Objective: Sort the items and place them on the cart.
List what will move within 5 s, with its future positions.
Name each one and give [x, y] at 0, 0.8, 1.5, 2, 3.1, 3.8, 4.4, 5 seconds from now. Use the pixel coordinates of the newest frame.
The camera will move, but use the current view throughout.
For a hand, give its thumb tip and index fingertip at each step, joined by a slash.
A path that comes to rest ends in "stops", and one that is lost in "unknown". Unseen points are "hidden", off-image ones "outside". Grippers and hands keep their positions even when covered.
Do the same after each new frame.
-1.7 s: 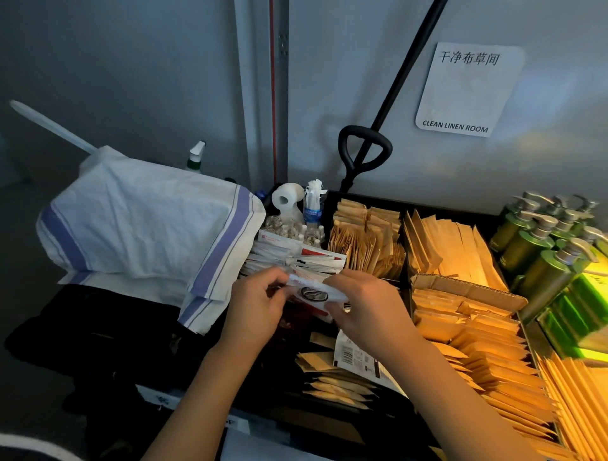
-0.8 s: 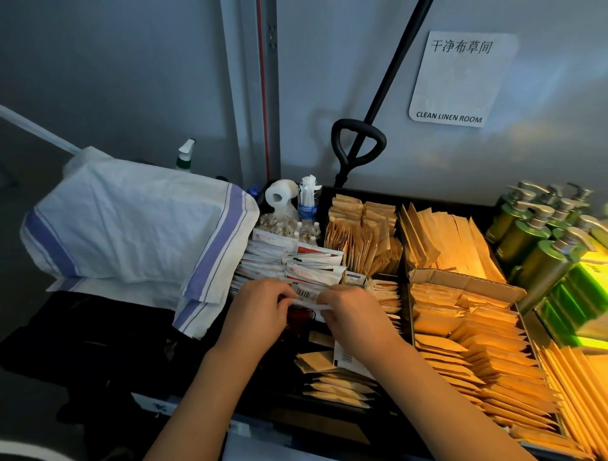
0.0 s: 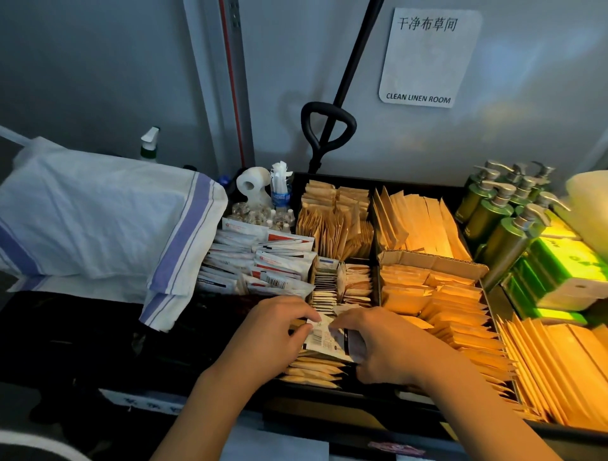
white and red coffee sachet: [333, 337] [307, 299] [293, 276] [289, 277] [266, 277] [279, 279] [282, 297] [282, 297]
bunch of long kraft paper packets: [312, 345] [312, 345] [312, 345] [312, 345] [312, 345] [312, 345] [312, 345] [302, 337]
left hand: [314, 324]/[323, 314] [295, 281]/[297, 261] [275, 281]/[262, 281] [261, 275]/[258, 248] [256, 271]/[259, 271] [263, 279]/[268, 273] [281, 314]/[287, 303] [294, 338]/[300, 323]
right hand: [356, 370]/[334, 332] [329, 300]/[328, 292] [306, 290]/[308, 276] [309, 281]/[302, 271] [281, 276]/[268, 248] [292, 283]/[287, 280] [314, 320]/[304, 303] [317, 342]/[317, 342]

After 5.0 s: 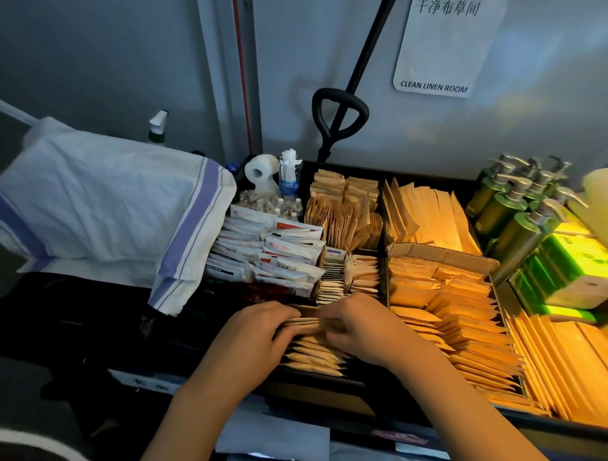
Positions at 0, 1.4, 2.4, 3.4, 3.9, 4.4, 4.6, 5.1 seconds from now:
bunch of long kraft paper packets: [309, 325] outside [558, 357] [562, 345] [545, 361] stops
long kraft paper packet: [306, 308] [306, 308] [306, 308] [306, 308] [306, 308] [306, 308] [306, 308] [323, 320]
left hand: [303, 326]/[309, 311] [594, 335]/outside [567, 363]/[558, 354] [583, 378]/[594, 359] [563, 341]/[571, 314] [379, 306]/[388, 286] [332, 314]/[340, 295] [315, 320]/[322, 300]
right hand: [325, 330]/[324, 330] outside [582, 364]/[578, 375] [575, 359]/[586, 374] [572, 348]/[581, 352] [409, 309]/[404, 290] [360, 319]/[355, 297] [333, 321]/[340, 321]

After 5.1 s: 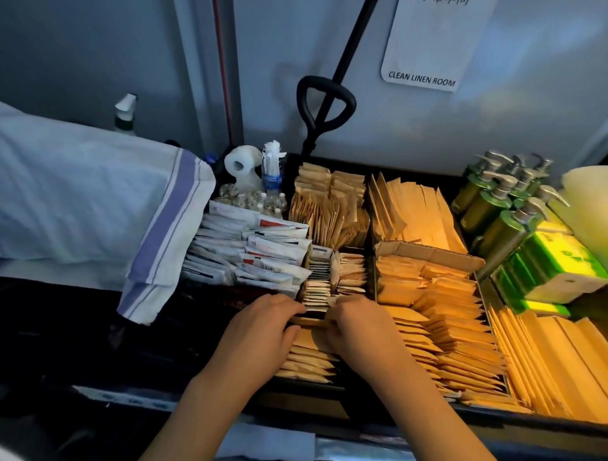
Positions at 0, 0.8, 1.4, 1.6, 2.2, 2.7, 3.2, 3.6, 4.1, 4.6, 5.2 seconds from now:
long kraft paper packet: [310, 322] [537, 321] [572, 357] [563, 358] [560, 352] hidden hidden hidden hidden hidden hidden
small kraft paper packet: [312, 339] [312, 339] [312, 339] [312, 339] [312, 339] [312, 336] [311, 332] [316, 332] [393, 291] [408, 303] [404, 314]
left hand: [302, 323]/[309, 302] [513, 316]/[536, 299] [546, 379]/[596, 370] [550, 375]/[586, 371] [561, 368]/[588, 348] [416, 310]/[424, 293] [307, 348]/[311, 322] [309, 334]/[316, 308] [376, 301]/[386, 279] [402, 303]/[406, 298] [359, 306]/[368, 296]
right hand: [321, 324]/[327, 323] [546, 340]/[545, 335] [580, 359]/[576, 357] [564, 356]/[559, 355] [556, 340]/[550, 329] [447, 304]/[437, 287] [324, 357]/[327, 339] [322, 344]/[314, 327] [420, 298]/[407, 282] [414, 307]/[400, 296] [397, 311]/[385, 293]

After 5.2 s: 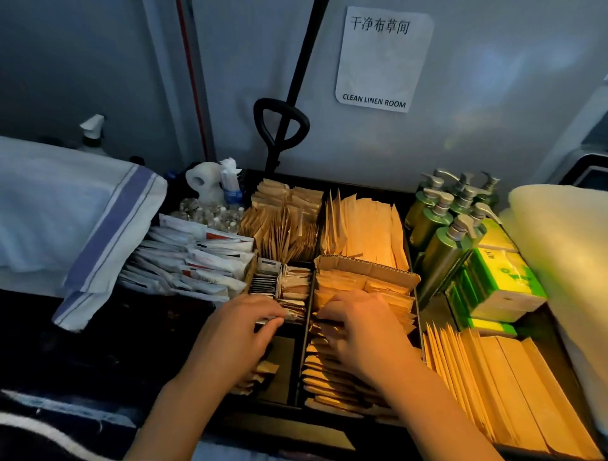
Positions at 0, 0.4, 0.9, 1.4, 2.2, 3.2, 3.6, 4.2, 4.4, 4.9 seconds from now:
small kraft paper packet: [265, 368] [239, 362] [248, 332] [334, 308] [333, 322] hidden hidden hidden hidden hidden
small kraft paper packet: hidden hidden [223, 371] [223, 371] [223, 371] [199, 359] [224, 342] [342, 297] [346, 305] [335, 313]
left hand: [281, 321]/[290, 310] [231, 351]/[237, 341] [232, 335]/[237, 319] [321, 314]/[337, 299] [326, 326]/[326, 318] [207, 357]/[219, 341] [230, 342]/[236, 327] [317, 300]/[327, 285] [322, 307]/[336, 295] [319, 311]/[325, 305]
right hand: [317, 326]/[309, 308] [252, 372]/[247, 352] [268, 328]/[265, 322] [339, 316]/[331, 299] [334, 324]/[330, 316] [227, 372]/[227, 357] [255, 337]/[252, 340] [351, 304]/[346, 292] [352, 308]/[347, 294] [344, 315]/[334, 309]

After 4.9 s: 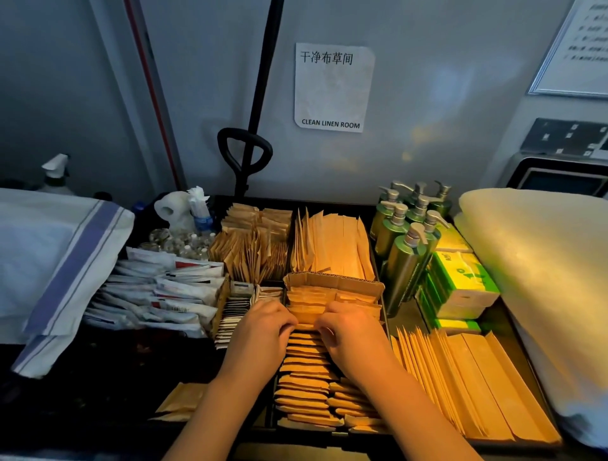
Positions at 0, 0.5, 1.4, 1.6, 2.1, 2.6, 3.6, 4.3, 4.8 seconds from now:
small kraft paper packet: [184, 396] [184, 396] [161, 389] [165, 377] [273, 329] [377, 320] [372, 341] hidden hidden
left hand: [294, 327]/[300, 320] [232, 345]/[241, 328] [176, 374]/[186, 358] [192, 378]/[198, 353] [273, 337]/[285, 320] [349, 324]/[359, 307] [350, 333]/[357, 329] [220, 350]/[228, 341] [190, 385]/[199, 381]
right hand: [317, 328]/[308, 324] [265, 349]/[255, 336] [206, 388]/[211, 385] [210, 374]/[217, 378] [289, 336]/[279, 319] [378, 325]/[374, 311] [375, 339]/[364, 332] [233, 370]/[232, 351] [186, 443]/[189, 414]

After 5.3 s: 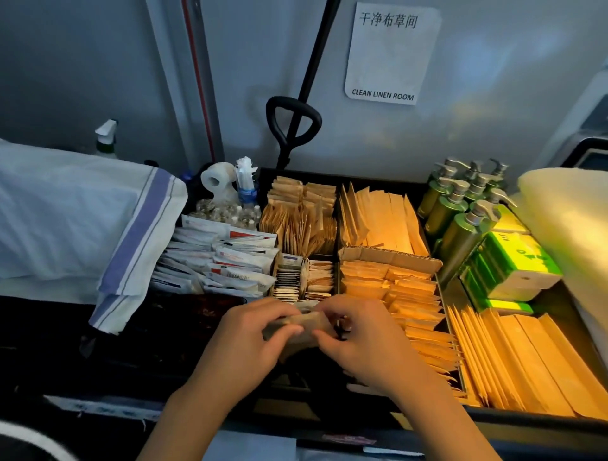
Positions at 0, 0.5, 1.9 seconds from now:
small kraft paper packet: [303, 330] [384, 283] [373, 297]
left hand: [298, 329]/[305, 318] [367, 281]/[375, 270] [357, 298]/[368, 291]
right hand: [310, 330]/[307, 317] [404, 290]/[387, 268] [380, 299]/[370, 292]

